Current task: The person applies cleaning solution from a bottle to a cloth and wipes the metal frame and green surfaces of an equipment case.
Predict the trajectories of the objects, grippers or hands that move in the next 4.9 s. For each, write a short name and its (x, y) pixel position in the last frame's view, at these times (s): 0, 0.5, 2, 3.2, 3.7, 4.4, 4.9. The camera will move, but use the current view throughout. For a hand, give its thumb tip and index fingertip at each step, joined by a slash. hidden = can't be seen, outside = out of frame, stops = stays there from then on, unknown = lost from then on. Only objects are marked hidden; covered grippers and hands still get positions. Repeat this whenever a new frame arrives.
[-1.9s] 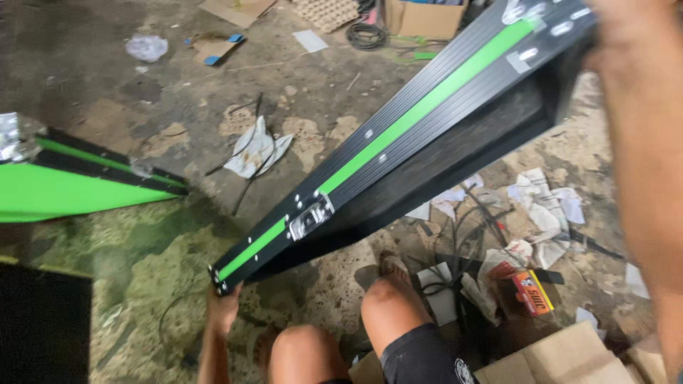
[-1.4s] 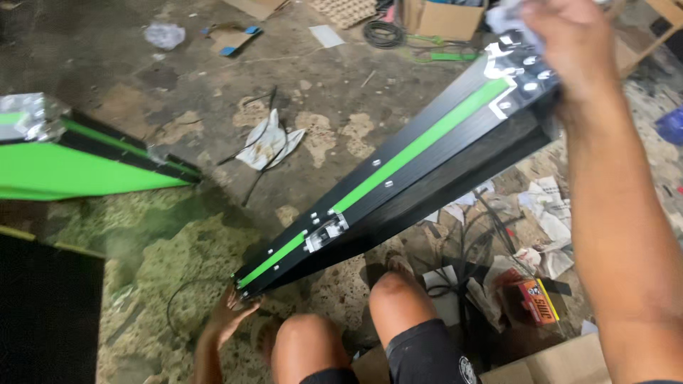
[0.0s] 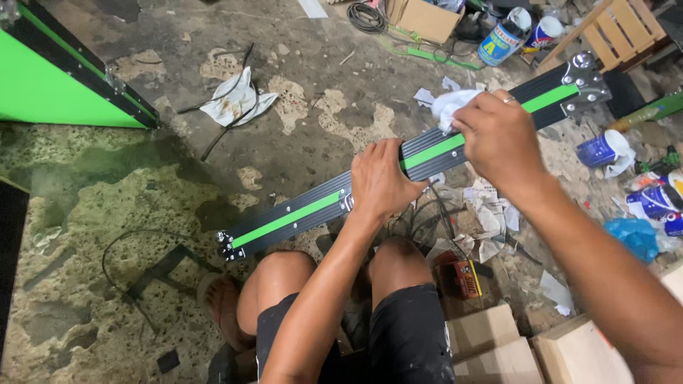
black and green equipment case lid: (411, 165) (402, 160) (366, 151) (288, 198) (282, 202) (266, 220) (269, 213)
white wiping cloth: (452, 107) (403, 132) (625, 38) (187, 182) (155, 191) (203, 177) (170, 177)
left hand: (425, 181)/(401, 147) (419, 174)/(394, 146) (326, 181)/(308, 137) (47, 262)/(57, 199) (30, 252)/(46, 205) (20, 266)/(39, 205) (21, 255)/(41, 198)
right hand: (456, 123)/(457, 123) (409, 136)/(406, 137) (658, 33)/(654, 41) (149, 211)/(152, 219) (43, 230)/(47, 227) (206, 179)/(223, 186) (170, 179)/(191, 182)

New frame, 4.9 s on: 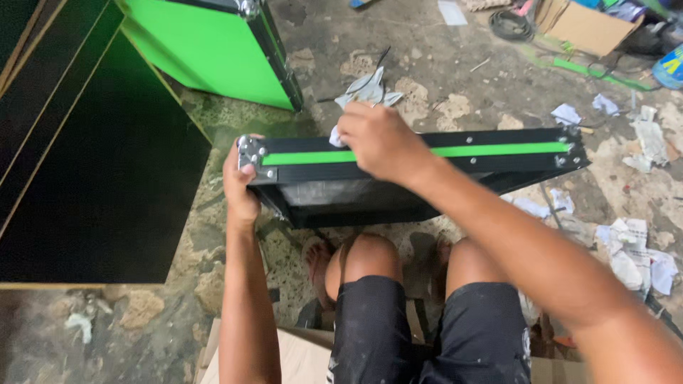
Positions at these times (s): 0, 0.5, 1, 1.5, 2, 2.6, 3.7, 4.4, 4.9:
black and green equipment case lid: (406, 179) (409, 181) (400, 179) (397, 169) (394, 171) (401, 172) (386, 175) stops
white wiping cloth: (338, 135) (381, 136) (388, 149) (426, 136) (408, 139) (424, 136) (482, 142) (477, 158) (512, 124)
left hand: (252, 166)/(260, 136) (255, 172)/(262, 143) (254, 169)/(262, 140) (254, 153)/(260, 132) (256, 155)/(263, 134) (258, 152)/(258, 129) (247, 161)/(260, 136) stops
right hand: (338, 137)/(351, 142) (345, 160)/(354, 166) (380, 156)/(393, 168) (416, 154)/(420, 152) (357, 163)/(362, 171) (379, 158)/(386, 162) (480, 143)/(487, 146) (475, 137)/(479, 142) (507, 115)/(509, 117)

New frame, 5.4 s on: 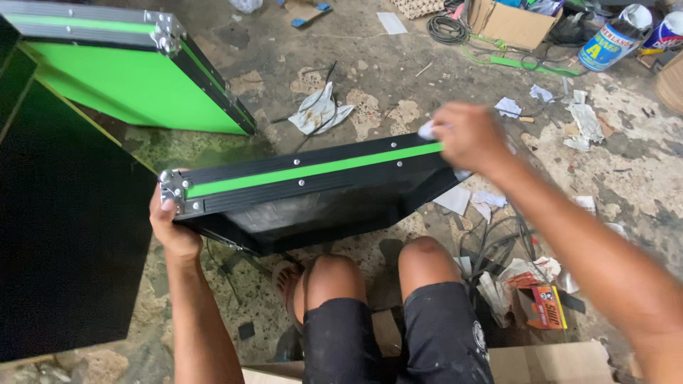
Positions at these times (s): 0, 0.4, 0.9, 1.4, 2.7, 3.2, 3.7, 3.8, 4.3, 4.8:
black and green equipment case lid: (326, 192) (326, 193) (320, 190) (343, 182) (270, 211) (347, 164) (425, 191) (420, 204) (417, 198) (410, 191)
white wiping cloth: (431, 133) (393, 152) (333, 154) (467, 124) (344, 247) (440, 197) (471, 217) (461, 230) (420, 218) (370, 203)
left hand: (177, 201)/(193, 168) (164, 206)/(180, 177) (170, 201)/(182, 169) (164, 187)/(161, 153) (107, 201)/(123, 137) (153, 160)/(143, 138) (269, 209)/(265, 179) (273, 220)/(268, 190) (272, 223)/(259, 187) (275, 211)/(263, 176)
right hand: (433, 133)/(437, 134) (408, 153)/(409, 170) (341, 162)/(338, 165) (478, 118)/(478, 132) (368, 208)/(331, 223) (447, 157)/(425, 183) (477, 186)/(457, 202) (464, 199)/(452, 214) (416, 225)/(420, 198) (378, 208)/(369, 205)

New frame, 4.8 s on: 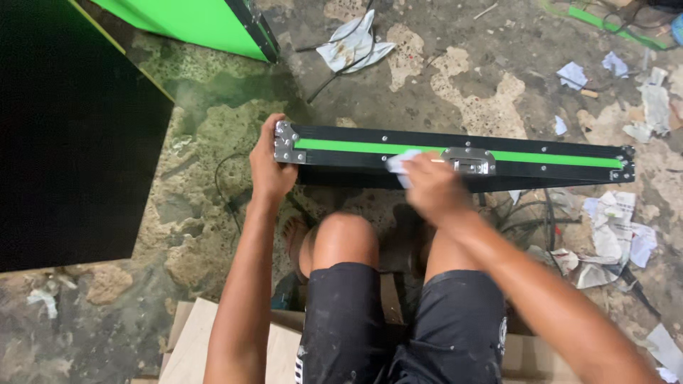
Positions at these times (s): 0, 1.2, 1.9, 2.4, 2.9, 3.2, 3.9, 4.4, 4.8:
black and green equipment case lid: (454, 160) (454, 157) (443, 153) (441, 144) (439, 141) (436, 137) (447, 145) (448, 152) (447, 157)
white wiping cloth: (402, 165) (363, 146) (398, 160) (372, 132) (399, 149) (365, 115) (295, 111) (482, 156) (482, 162)
left hand: (291, 157)/(281, 114) (294, 154)/(286, 113) (293, 150)/(282, 108) (292, 144)/(284, 105) (292, 144)/(287, 105) (291, 139)/(286, 102) (299, 142)/(286, 101) (289, 137)/(284, 101) (287, 143)/(280, 106)
right hand: (410, 173)/(401, 168) (367, 149)/(365, 151) (395, 150)/(402, 152) (369, 132)/(372, 131) (385, 117)/(386, 123) (371, 121)/(374, 129) (291, 118)/(293, 119) (496, 131)/(502, 133) (486, 132)/(492, 132)

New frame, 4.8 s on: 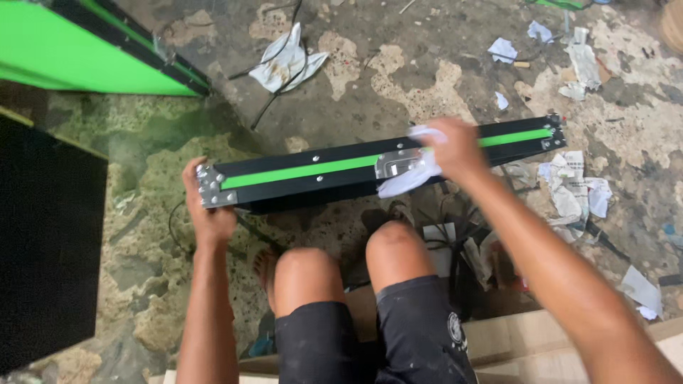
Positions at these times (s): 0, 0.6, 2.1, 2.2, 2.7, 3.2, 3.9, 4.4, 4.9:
black and green equipment case lid: (384, 167) (381, 164) (378, 166) (379, 165) (375, 164) (374, 163) stops
white wiping cloth: (418, 165) (414, 158) (391, 149) (373, 148) (459, 135) (488, 158) (479, 138) (483, 156) (467, 156)
left hand: (216, 189)/(196, 155) (218, 190)/(202, 157) (210, 184)/(199, 155) (212, 184)/(201, 153) (215, 183)/(201, 155) (218, 182)/(204, 158) (222, 192)/(205, 155) (184, 176)/(204, 185) (214, 189)/(211, 175)
right hand: (415, 136)/(422, 135) (403, 140)/(408, 139) (385, 146)/(378, 143) (371, 145)/(358, 141) (469, 130)/(468, 129) (489, 122)/(483, 114) (480, 133)/(475, 129) (491, 136)/(485, 133) (459, 144)/(459, 146)

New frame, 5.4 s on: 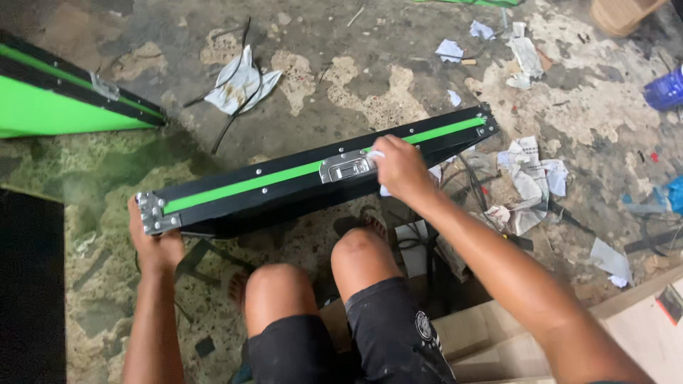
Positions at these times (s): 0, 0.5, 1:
white wiping cloth: (377, 160) (434, 172) (409, 172)
right hand: (373, 157)/(375, 153) (434, 151)/(434, 146) (403, 161)/(402, 156)

